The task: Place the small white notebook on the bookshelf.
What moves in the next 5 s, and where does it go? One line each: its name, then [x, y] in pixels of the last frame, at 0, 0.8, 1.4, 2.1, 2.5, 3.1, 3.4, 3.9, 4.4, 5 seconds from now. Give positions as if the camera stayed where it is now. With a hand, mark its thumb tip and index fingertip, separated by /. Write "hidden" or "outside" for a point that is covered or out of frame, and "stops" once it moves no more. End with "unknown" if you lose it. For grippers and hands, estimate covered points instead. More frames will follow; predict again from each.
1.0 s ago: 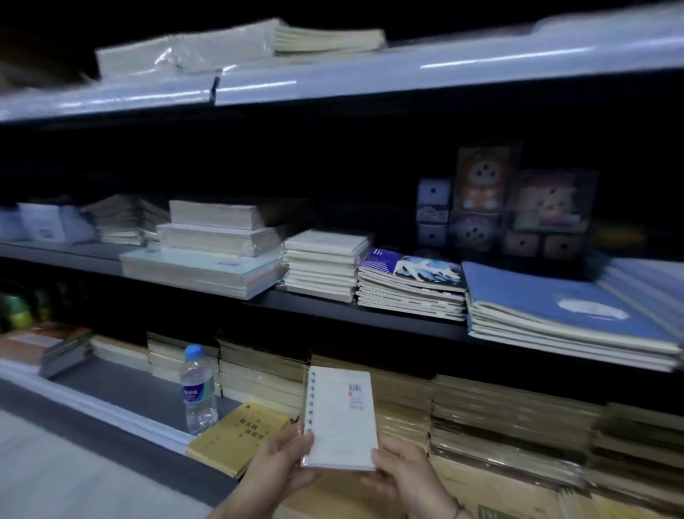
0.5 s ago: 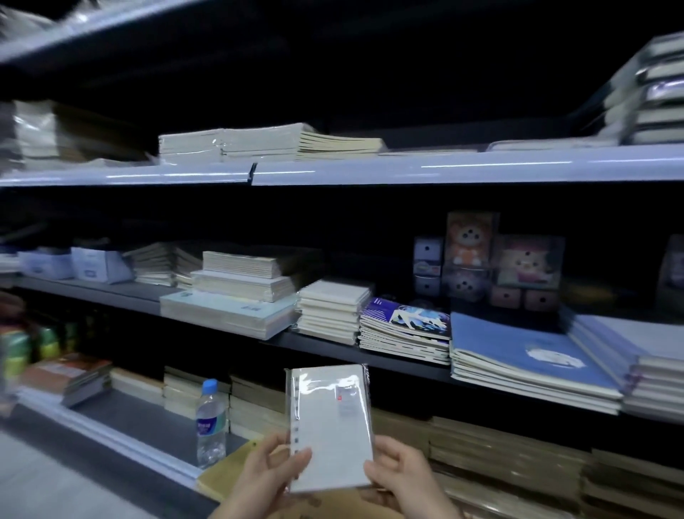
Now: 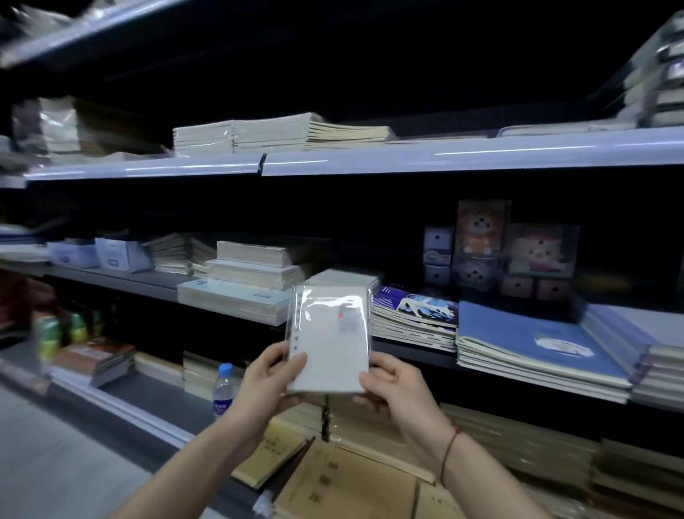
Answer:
small white spiral notebook: [330, 338] [362, 265] [374, 234] [361, 231] [363, 260] [354, 266] [357, 266] stops
left hand: [305, 358]/[307, 351] [335, 285]/[329, 270] [337, 235]/[334, 235] [335, 239]/[339, 234] [349, 285]/[364, 268] [314, 280]/[312, 276] [314, 275]/[319, 272] [311, 271]/[322, 276] [311, 274]/[317, 275] [312, 276]/[315, 277]
right hand: [359, 379]/[353, 359] [384, 287]/[384, 268] [385, 250]/[382, 250] [384, 271]/[382, 265] [368, 285]/[364, 278] [357, 286]/[360, 290] [362, 291]/[377, 273] [361, 286]/[371, 271] [358, 289]/[371, 277] [359, 293]/[373, 279]

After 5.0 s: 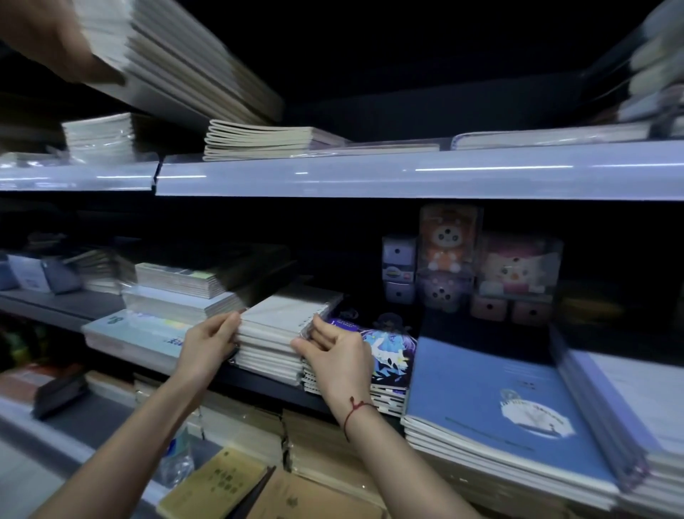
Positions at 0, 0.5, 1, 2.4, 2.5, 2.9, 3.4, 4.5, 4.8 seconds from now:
left hand: [238, 316]/[246, 313] [241, 318]/[243, 309] [243, 328]/[247, 308] [250, 334]/[244, 309] [259, 361]/[250, 320] [259, 366]/[245, 316] [253, 361]/[239, 318] [244, 374]/[240, 327] [229, 329]/[232, 302]
right hand: [290, 342]/[313, 316] [290, 337]/[312, 317] [287, 353]/[312, 315] [293, 352]/[315, 316] [296, 357]/[314, 319] [302, 358]/[317, 325] [311, 365]/[304, 339] [298, 365]/[300, 350] [319, 335]/[320, 311]

